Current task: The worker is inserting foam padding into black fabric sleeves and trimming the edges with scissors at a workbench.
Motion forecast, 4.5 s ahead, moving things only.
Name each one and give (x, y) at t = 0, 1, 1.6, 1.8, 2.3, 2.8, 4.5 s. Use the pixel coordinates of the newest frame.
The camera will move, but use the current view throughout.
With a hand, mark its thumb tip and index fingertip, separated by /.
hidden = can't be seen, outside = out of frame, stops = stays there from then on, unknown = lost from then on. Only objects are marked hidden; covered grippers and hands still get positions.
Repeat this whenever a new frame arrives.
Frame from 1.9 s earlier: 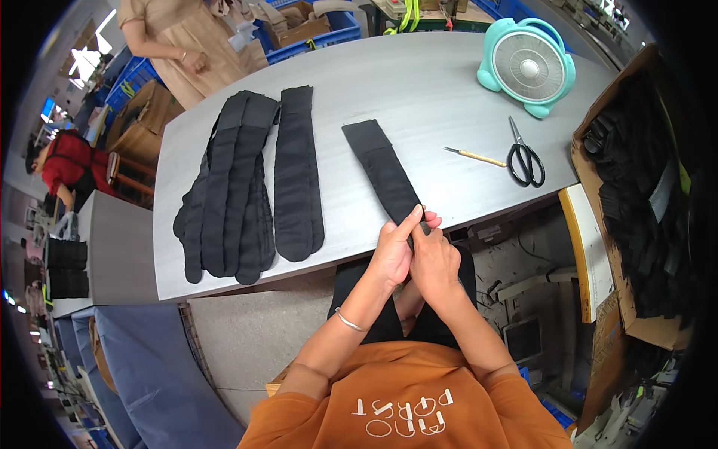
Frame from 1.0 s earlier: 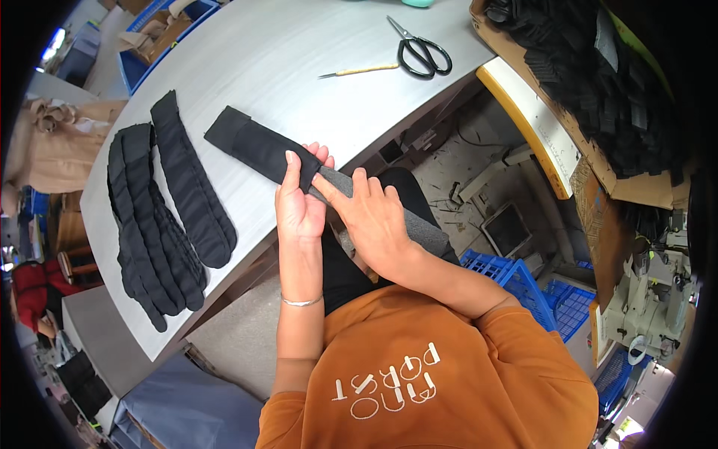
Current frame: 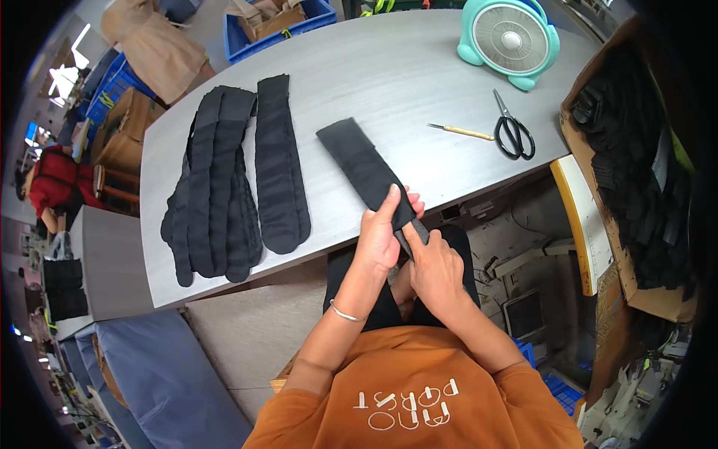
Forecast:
black fabric sleeve: (366, 171) (367, 182) (373, 182) (382, 184) (388, 179) (399, 174) (407, 187)
gray foam strip: (417, 235) (413, 238) (425, 241) (462, 289) (429, 280) (427, 278) (426, 290)
left hand: (394, 186)/(407, 192) (384, 191)/(400, 193) (400, 198)/(414, 205) (415, 215)/(428, 222) (414, 207)/(423, 208) (422, 202)/(430, 208) (382, 216)/(434, 223)
right hand: (418, 257)/(410, 229) (415, 260)/(403, 232) (422, 258)/(416, 238) (418, 253)/(415, 236) (444, 214)/(445, 194) (382, 120)/(385, 133) (390, 117)/(402, 136)

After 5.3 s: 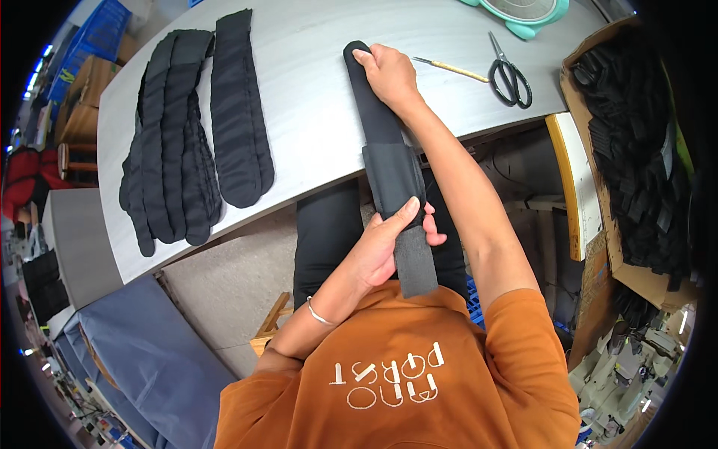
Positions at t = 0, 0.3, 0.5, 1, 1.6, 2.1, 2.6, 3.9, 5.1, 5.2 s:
black fabric sleeve: (386, 143) (393, 140) (389, 135) (356, 107) (381, 114) (381, 136) (377, 128) (371, 126) (370, 124) (366, 123)
gray foam strip: (414, 263) (419, 260) (421, 253) (401, 232) (413, 241) (413, 251) (407, 247) (402, 236) hidden hidden
left hand: (410, 197)/(428, 207) (397, 171)/(432, 181) (414, 173)/(431, 172) (397, 148)/(406, 143) (413, 159)/(422, 168) (399, 196)/(430, 207) (374, 163)/(417, 171) (406, 200)/(417, 197) (380, 220)/(375, 207) (382, 213)/(379, 200)
right hand: (357, 53)/(374, 72) (366, 47)/(380, 72) (373, 53)/(377, 70) (399, 211)/(395, 207) (355, 56)/(363, 77) (353, 64)/(376, 80) (351, 68)/(372, 82) (338, 47)/(361, 62) (349, 51)/(370, 56) (360, 91)/(376, 87)

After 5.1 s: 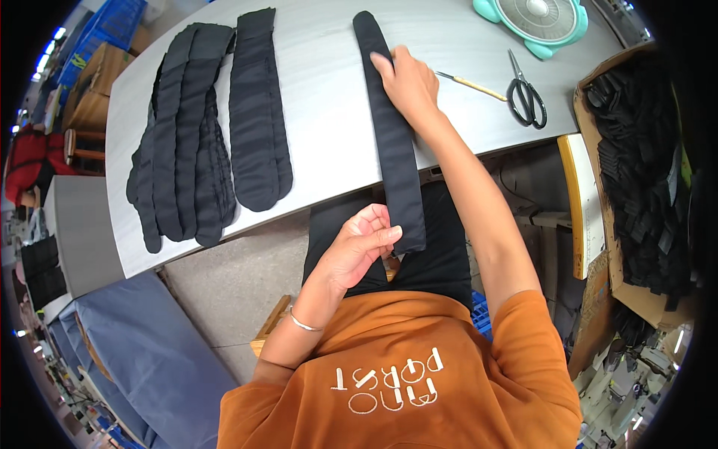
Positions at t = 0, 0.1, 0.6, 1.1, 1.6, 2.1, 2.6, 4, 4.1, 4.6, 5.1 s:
black fabric sleeve: (393, 135) (389, 134) (394, 122) (397, 126) (379, 149) (386, 198) (429, 214) (361, 174) (356, 170) (374, 214) (399, 244)
wooden-handled awl: (472, 86) (472, 86) (472, 86) (472, 86) (472, 86) (472, 86) (472, 86) (472, 86) (465, 85) (461, 101) (421, 204)
left hand: (397, 232)/(392, 218) (400, 224)/(396, 211) (395, 217)/(380, 217) (406, 220)/(396, 220) (421, 215)/(425, 214) (343, 104)/(355, 105) (396, 148)/(417, 139) (323, 98)/(330, 82) (321, 92)/(328, 76) (368, 155)/(370, 148) (387, 201)/(391, 179)
right hand: (375, 60)/(395, 66) (385, 101)/(400, 98) (405, 211)/(405, 213) (415, 209)/(413, 223) (415, 243)/(406, 248) (442, 280)/(446, 289) (422, 159)/(431, 128) (459, 89)/(469, 66) (468, 92)/(478, 76) (464, 112)/(460, 96) (432, 209)/(431, 194)

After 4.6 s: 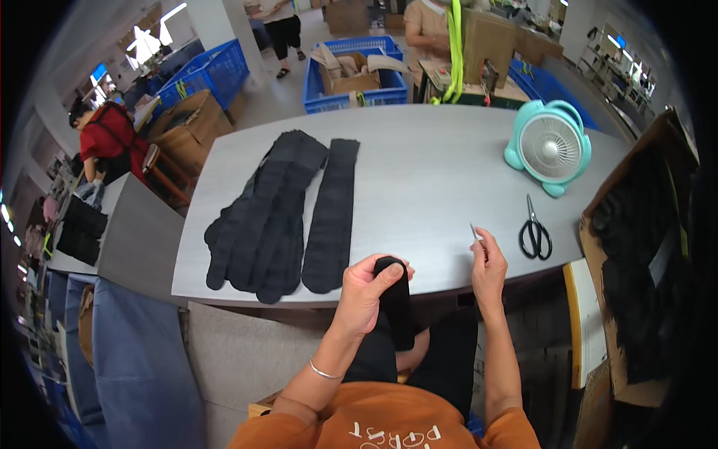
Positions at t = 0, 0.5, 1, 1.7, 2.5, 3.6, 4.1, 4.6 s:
black fabric sleeve: (397, 305) (409, 327) (415, 328) (415, 320) (429, 330) (425, 317) (427, 315) (434, 291)
wooden-handled awl: (477, 237) (430, 302) (431, 307) (436, 308) (455, 302) (451, 309) (510, 338) (486, 341)
left hand: (401, 266)/(403, 263) (407, 297)/(412, 284) (408, 300)/(417, 289) (419, 308)/(425, 295) (425, 301)/(436, 269) (433, 306)/(439, 293) (436, 305)/(439, 298) (438, 261)/(444, 247)
right hand: (479, 245)/(477, 233) (435, 306)/(433, 293) (442, 310)/(436, 297) (440, 314)/(440, 292) (437, 310)/(438, 298) (455, 316)/(453, 300) (453, 308)/(454, 299) (419, 304)/(420, 303)

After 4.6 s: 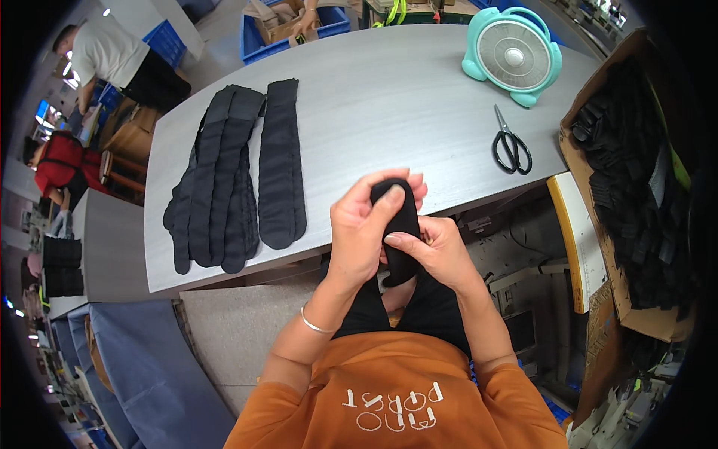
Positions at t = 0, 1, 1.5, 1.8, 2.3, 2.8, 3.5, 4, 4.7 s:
black fabric sleeve: (401, 224) (396, 204) (407, 197) (405, 194) (399, 194) (382, 189) (387, 184) (408, 258) (427, 263)
wooden-handled awl: (473, 275) (437, 279) (443, 296) (438, 296) (456, 285) hidden hidden hidden hidden
left hand: (396, 189)/(403, 172) (417, 151)/(398, 122) (407, 163)/(383, 136) (412, 265)/(412, 262) (410, 268)/(407, 267) (405, 261)/(405, 262) (420, 263)/(426, 261) (368, 191)/(376, 183) (407, 224)/(386, 182)
right hand: (387, 242)/(390, 240) (408, 269)/(406, 276) (423, 275)/(418, 291) (418, 271)/(410, 285) (427, 284)/(425, 279) (426, 275)/(434, 271) (417, 276)/(416, 280) (468, 342)/(470, 350) (469, 322)/(472, 310)

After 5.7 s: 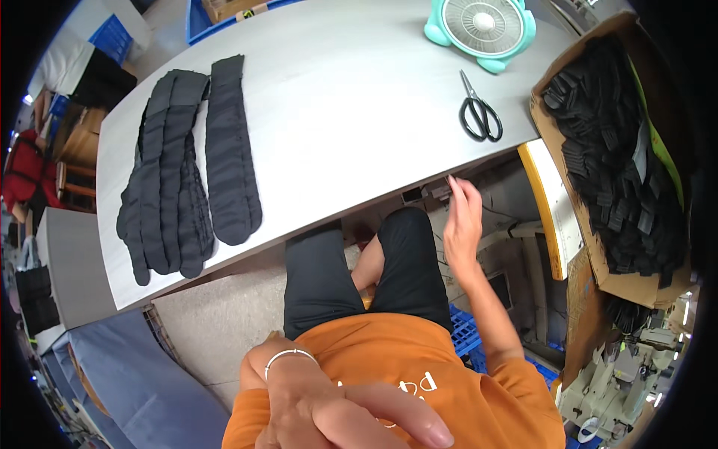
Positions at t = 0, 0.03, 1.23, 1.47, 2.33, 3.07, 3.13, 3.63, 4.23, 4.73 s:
wooden-handled awl: (440, 168) (440, 167) (418, 101) stops
gray foam strip: (642, 153) (642, 153) (640, 146) (627, 140) (380, 170) (433, 210) (428, 198) (345, 215) (348, 222) (337, 226)
small stack of black fabric sleeves: hidden hidden (270, 113) (284, 110) (284, 122) stops
black fabric sleeve: hidden hidden hidden hidden (280, 121) (280, 121) (280, 121) (280, 121) (277, 122) (259, 110)
left hand: outside outside (309, 169)/(286, 142) (320, 173)/(295, 150) (352, 202)/(342, 183) (424, 249)/(419, 234) (399, 238)/(393, 223) (305, 201)/(303, 193) (306, 199)/(303, 196) (265, 164)/(266, 164)
right hand: (456, 210)/(454, 193) (449, 185)/(444, 164) (623, 167)/(653, 166) (608, 168)/(619, 144) (425, 249)/(407, 233) (414, 168)/(412, 143) (411, 171)/(407, 150) (364, 217)/(363, 212) (367, 220)/(364, 211) (332, 229)/(315, 218)

